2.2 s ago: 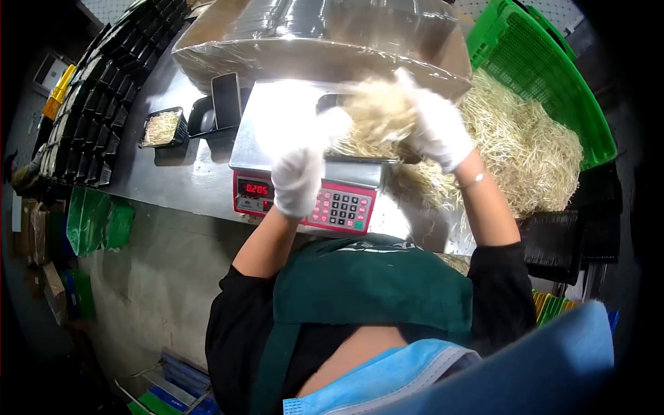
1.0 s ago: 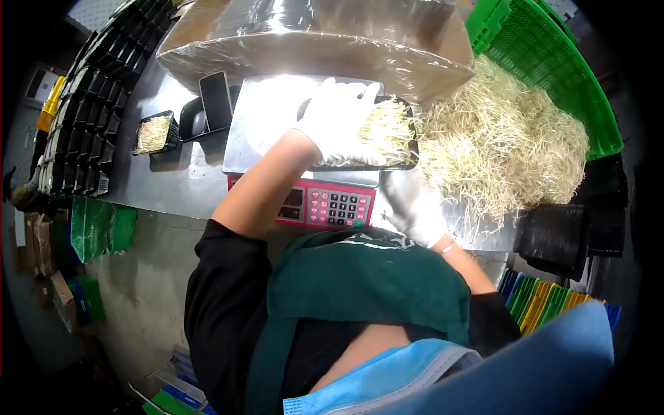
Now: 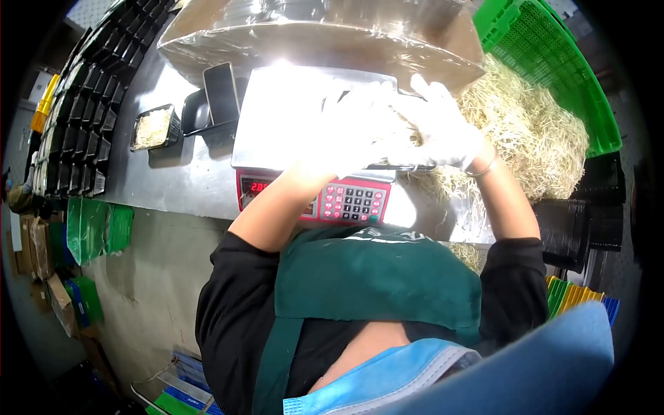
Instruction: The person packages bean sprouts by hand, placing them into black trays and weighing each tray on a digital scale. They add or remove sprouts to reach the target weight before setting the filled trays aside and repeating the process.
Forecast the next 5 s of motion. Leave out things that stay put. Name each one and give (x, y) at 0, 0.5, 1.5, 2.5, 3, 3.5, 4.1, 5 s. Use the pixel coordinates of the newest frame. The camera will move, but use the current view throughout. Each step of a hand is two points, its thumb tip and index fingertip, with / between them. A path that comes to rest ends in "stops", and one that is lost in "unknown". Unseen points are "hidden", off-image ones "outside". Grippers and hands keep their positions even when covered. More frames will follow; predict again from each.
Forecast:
black plastic tray: (379, 133) (386, 132) (390, 133) (379, 131) (378, 134) (366, 135) (369, 131) (356, 123)
left hand: (391, 145)/(389, 95) (393, 146)/(382, 87) (382, 158)/(382, 106) (395, 146)/(393, 95) (377, 151)/(364, 87) (377, 148)/(362, 88) (384, 156)/(372, 89) (378, 154)/(363, 87)
right hand: (395, 155)/(387, 108) (460, 134)/(446, 111) (484, 194)/(513, 181) (422, 153)/(409, 107) (465, 155)/(463, 145) (407, 167)/(403, 105) (423, 146)/(441, 94) (398, 28)/(405, 26)

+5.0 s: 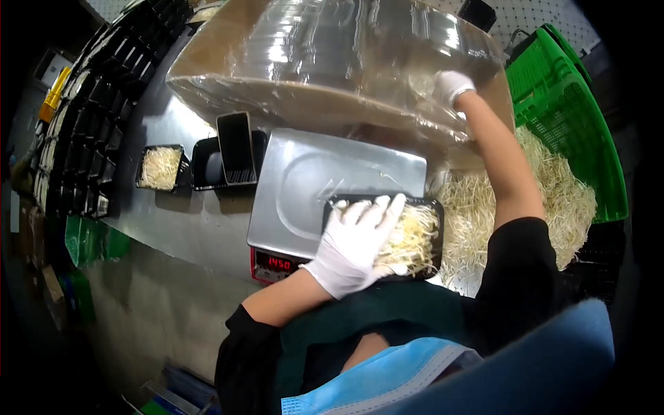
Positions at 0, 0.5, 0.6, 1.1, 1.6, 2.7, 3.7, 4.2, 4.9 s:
black plastic tray: (384, 236) (322, 245) (320, 247) (375, 235) (387, 267) (384, 215) (363, 218) (144, 172) (152, 174)
clear plastic lid: hidden hidden hidden (337, 47) (456, 143) (381, 198) (372, 192) (148, 162) (148, 172)
left hand: (399, 267)/(397, 196) (335, 270)/(314, 206) (337, 272)/(314, 210) (395, 263)/(393, 193) (388, 277)/(359, 159) (336, 172)/(333, 155) (377, 242)/(383, 242) (136, 174)/(144, 175) (255, 393)/(241, 330)
right hand: (433, 91)/(439, 88) (382, 200)/(376, 164) (400, 206)/(401, 176) (328, 75)/(347, 70) (565, 187)/(598, 127) (428, 188)/(429, 182) (353, 171)/(372, 135) (514, 249)/(524, 235) (573, 309)/(576, 315)

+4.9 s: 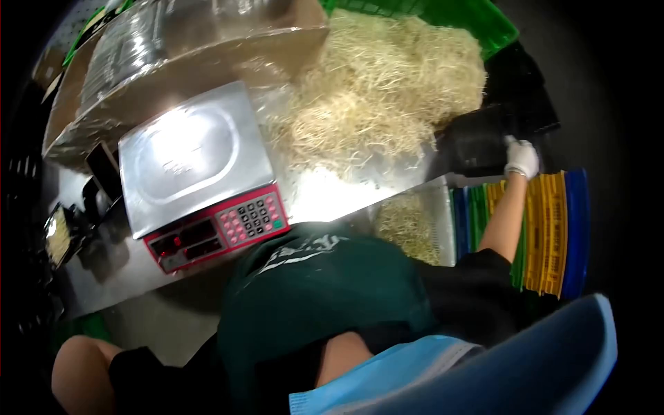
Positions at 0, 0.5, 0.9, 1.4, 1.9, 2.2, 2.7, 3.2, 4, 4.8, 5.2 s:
black plastic tray: (482, 140) (203, 140) (195, 142) (195, 142) (243, 107) (260, 122) (232, 147) (236, 146) (229, 137) stops
left hand: (62, 284)/(46, 222) (69, 307)/(40, 251) (68, 314)/(31, 265) unknown
right hand: (509, 131)/(519, 137) (246, 170)/(231, 123) (304, 142)/(291, 103) (307, 136)/(301, 105) (345, 91)/(342, 48) (236, 145)/(239, 121) (269, 151)/(249, 118) (270, 127)/(253, 112) (338, 105)/(352, 78) (396, 97)/(380, 66) (387, 84)/(377, 65)

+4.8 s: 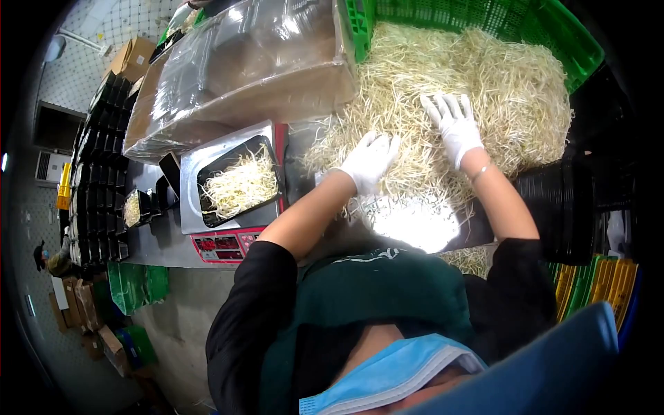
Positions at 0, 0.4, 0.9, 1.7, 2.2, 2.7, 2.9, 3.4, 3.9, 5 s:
black plastic tray: (239, 182) (239, 182) (239, 182) (239, 182) (239, 182) (239, 182) (239, 182) (239, 182) (240, 182) (252, 186)
left hand: (379, 178)/(395, 143) (364, 169)/(341, 134) (356, 178)/(339, 144) (365, 192)/(365, 149) (357, 186)/(347, 137) (352, 190)/(364, 167) (346, 220)/(321, 167) (342, 222)/(313, 190) (219, 197)/(209, 180) (239, 195)/(236, 171)
right hand: (444, 140)/(422, 100) (427, 125)/(416, 100) (418, 162)/(404, 123) (366, 184)/(377, 152) (391, 183)/(396, 128) (399, 164)/(403, 128) (392, 177)/(405, 128) (378, 185)/(384, 130) (374, 197)/(385, 144) (361, 151)/(366, 139)

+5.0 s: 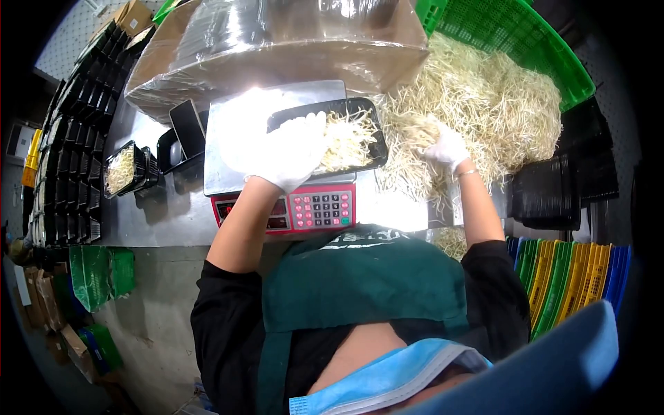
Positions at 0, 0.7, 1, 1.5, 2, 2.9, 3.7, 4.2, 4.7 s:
black plastic tray: (329, 138) (313, 142) (327, 140) (329, 140) (314, 144) stops
left hand: (321, 143)/(319, 118) (324, 120)/(292, 89) (350, 160)/(320, 92) (342, 164)/(309, 100) (242, 153)/(225, 105) (308, 134)/(290, 92) (307, 134)/(310, 101) (335, 160)/(318, 104) (336, 159)/(313, 102)
right hand: (422, 127)/(415, 120) (324, 147)/(307, 110) (375, 151)/(354, 106) (405, 109)/(414, 116) (434, 124)/(423, 113) (430, 127)/(424, 111) (344, 150)/(336, 107) (368, 156)/(345, 123) (418, 108)/(417, 95)

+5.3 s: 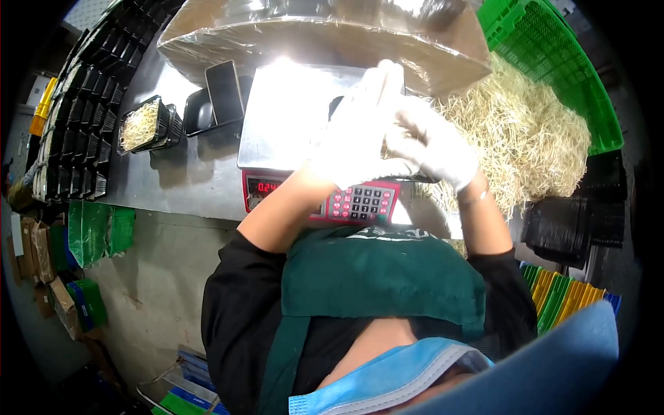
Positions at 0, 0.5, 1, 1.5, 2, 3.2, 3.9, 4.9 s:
black plastic tray: (384, 140) (390, 140) (380, 133) (379, 127) (391, 150) (374, 133) (362, 132) (126, 119)
clear plastic lid: hidden hidden hidden (417, 12) (408, 121) (374, 130) (362, 130) (124, 117)
left hand: (405, 150)/(392, 75) (401, 163)/(398, 104) (402, 174)/(385, 104) (400, 168)/(384, 90) (313, 104)/(308, 50) (305, 118)/(311, 116) (364, 225)/(378, 209) (125, 120)/(137, 119)
right hand: (392, 138)/(389, 108) (414, 142)/(425, 97) (427, 26)/(424, 25) (436, 17)/(436, 13) (480, 152)/(477, 144) (429, 135)/(428, 153) (403, 59)/(399, 36) (514, 162)/(501, 154)

